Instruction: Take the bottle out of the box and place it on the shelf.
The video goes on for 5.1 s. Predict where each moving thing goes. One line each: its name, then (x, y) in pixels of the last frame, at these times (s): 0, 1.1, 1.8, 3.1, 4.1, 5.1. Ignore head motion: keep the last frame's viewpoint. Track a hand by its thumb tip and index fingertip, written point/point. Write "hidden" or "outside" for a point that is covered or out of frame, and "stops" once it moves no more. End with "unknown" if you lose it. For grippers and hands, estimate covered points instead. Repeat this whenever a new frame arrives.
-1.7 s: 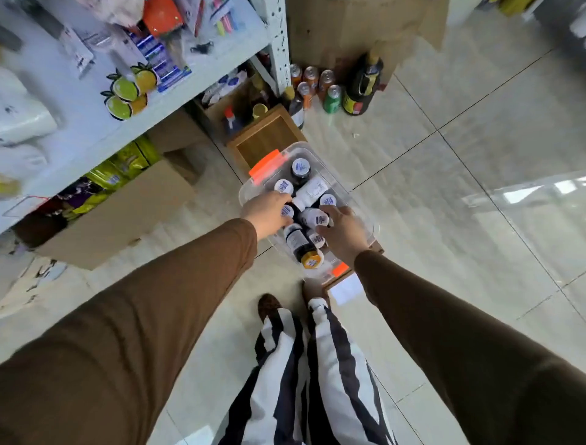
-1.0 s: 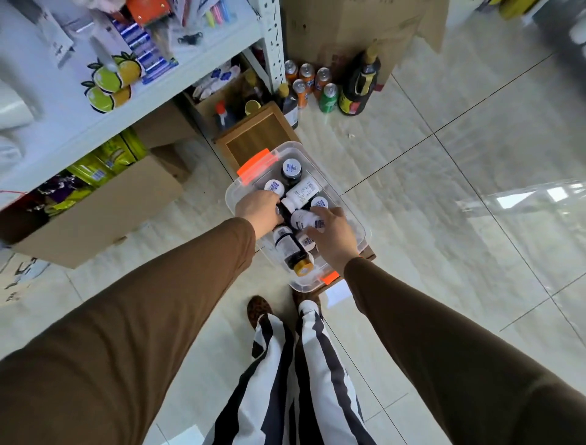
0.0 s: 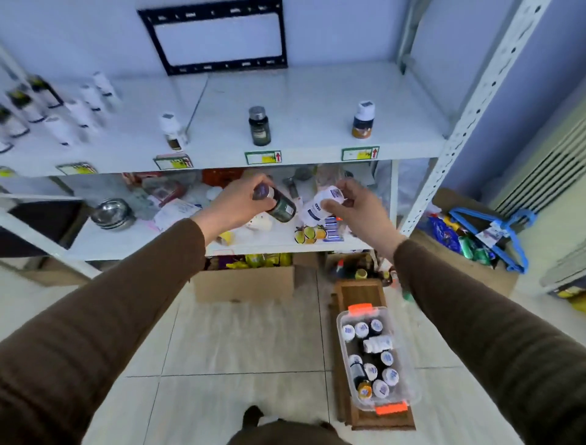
dark green bottle with silver cap: (276, 203) (32, 76) (24, 54) (86, 38) (261, 105) (265, 111)
white bottle with blue-striped label: (321, 205) (69, 68) (105, 60) (117, 75) stops
left hand: (275, 201)/(275, 189) (25, 62)/(25, 64) (19, 41)/(18, 42) (80, 25)/(82, 28) (266, 92)/(255, 93) (261, 87)/(261, 76)
right hand: (323, 202)/(332, 191) (66, 57)/(81, 54) (99, 56)/(108, 52) (140, 53)/(151, 49) (282, 94)/(287, 91) (287, 116)/(295, 109)

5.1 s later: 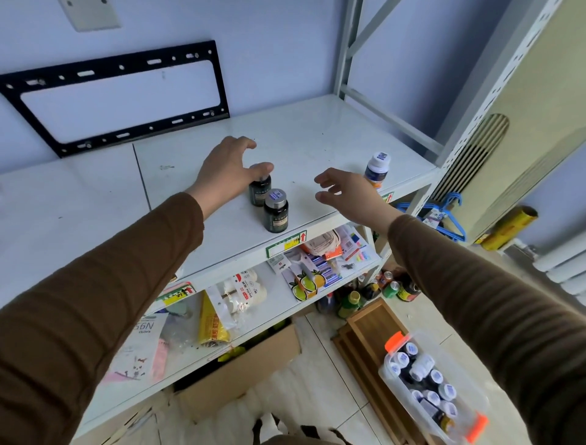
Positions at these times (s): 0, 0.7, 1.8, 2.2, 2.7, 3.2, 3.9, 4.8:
white bottle with brown and gold label: (421, 367) (421, 367) (421, 367) (425, 363) (426, 360) (424, 332) outside outside
amber bottle with gold cap: (437, 415) (437, 415) (437, 415) (431, 408) (449, 398) (468, 343) (275, 402) outside
left hand: (270, 165)/(253, 147) (388, 295)/(370, 263) (437, 386)/(424, 368) (426, 381)/(414, 358) (425, 369)/(418, 358) (426, 337)/(408, 322) outside/(165, 439) outside
right hand: (318, 193)/(317, 180) (442, 297)/(433, 264) (451, 424)/(442, 405) (438, 422)/(429, 399) (456, 400)/(450, 390) (483, 340)/(467, 323) (281, 393)/(274, 356) outside

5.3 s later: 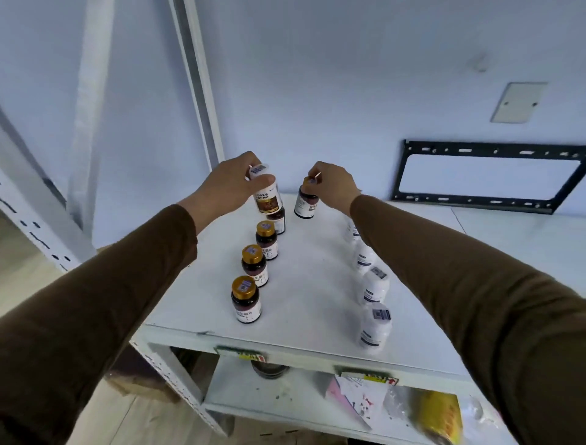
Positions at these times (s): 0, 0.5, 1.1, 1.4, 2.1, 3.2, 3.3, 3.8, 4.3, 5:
white bottle with brown and gold label: (265, 190) (256, 182) (269, 184) (317, 188) (535, 258) (547, 312) (548, 313) (552, 317) stops
amber bottle with gold cap: (308, 198) (286, 195) (289, 201) stops
left hand: (271, 174)/(260, 174) (262, 171)/(254, 166) (277, 172)/(269, 167) (326, 176)/(316, 172) (556, 248)/(528, 238) (568, 318)/(542, 296) (569, 318)/(542, 297) outside outside outside
right hand: (307, 186)/(311, 181) (283, 188)/(287, 183) (293, 182)/(303, 175) (352, 187)/(359, 183) (575, 263)/(573, 255) outside outside outside outside outside

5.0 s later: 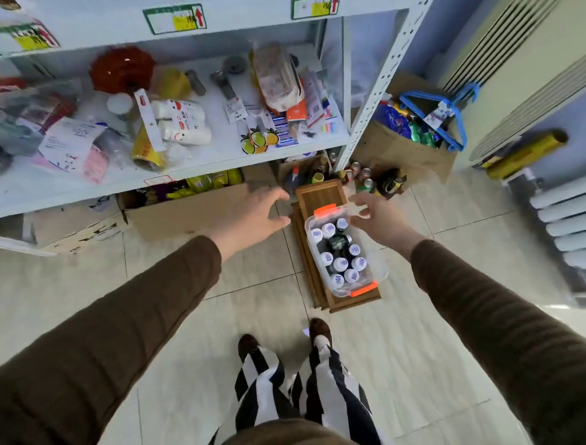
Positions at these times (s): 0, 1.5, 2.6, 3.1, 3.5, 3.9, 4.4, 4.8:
white bottle with blue and orange label: (327, 260) (331, 245) (120, 35) outside outside outside outside outside
dark green bottle with silver cap: (353, 251) (356, 238) (215, 7) outside outside outside outside outside
left hand: (289, 219)/(288, 200) (324, 243)/(331, 236) (106, 28)/(116, 5) outside outside outside outside outside
right hand: (348, 220)/(350, 203) (362, 238)/(351, 232) outside outside outside outside outside outside

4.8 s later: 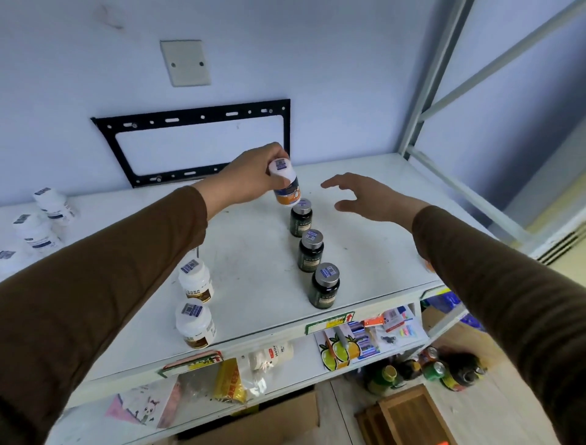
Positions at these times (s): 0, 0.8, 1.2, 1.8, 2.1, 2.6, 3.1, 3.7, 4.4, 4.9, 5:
white bottle with blue and orange label: (285, 182) (416, 220) (420, 224) stops
left hand: (287, 182)/(287, 165) (423, 221)/(419, 208) (429, 224)/(423, 212) (420, 253)/(405, 228) (446, 347)/(436, 320) outside outside outside outside outside outside/(369, 441)
right hand: (338, 205)/(324, 185) (466, 224)/(454, 211) (466, 236)/(454, 224) (484, 265)/(475, 247) (514, 364)/(504, 341) outside outside outside outside outside/(534, 440) outside/(485, 439)

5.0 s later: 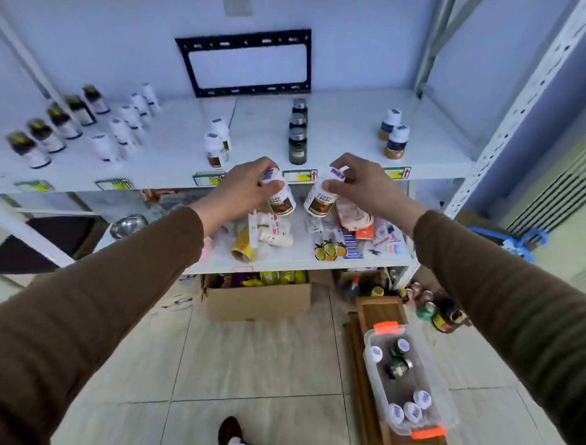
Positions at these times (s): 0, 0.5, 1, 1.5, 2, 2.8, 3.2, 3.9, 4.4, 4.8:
white bottle with brown and gold label: (277, 192) (166, 128) (177, 102) (194, 97) (222, 98) (229, 103) (229, 103) (229, 103) hidden hidden
white bottle with brown and gold label: (324, 192) (222, 123) (234, 102) (224, 118) (225, 118) (225, 118) (225, 118) (225, 118) hidden hidden
left hand: (281, 181)/(277, 172) (169, 115)/(167, 112) (183, 92)/(176, 91) (201, 90)/(193, 88) (230, 93)/(222, 92) (223, 92)/(218, 84) (201, 97)/(200, 83) (295, 228)/(298, 209) (401, 335)/(399, 319) (387, 356)/(386, 344)
right hand: (324, 183)/(334, 175) (215, 112)/(228, 107) (225, 97)/(236, 90) (217, 117)/(226, 110) (233, 106)/(245, 104) (241, 111)/(249, 106) (240, 113)/(248, 102) (340, 246)/(349, 232) (449, 357)/(451, 346) (425, 390)/(429, 382)

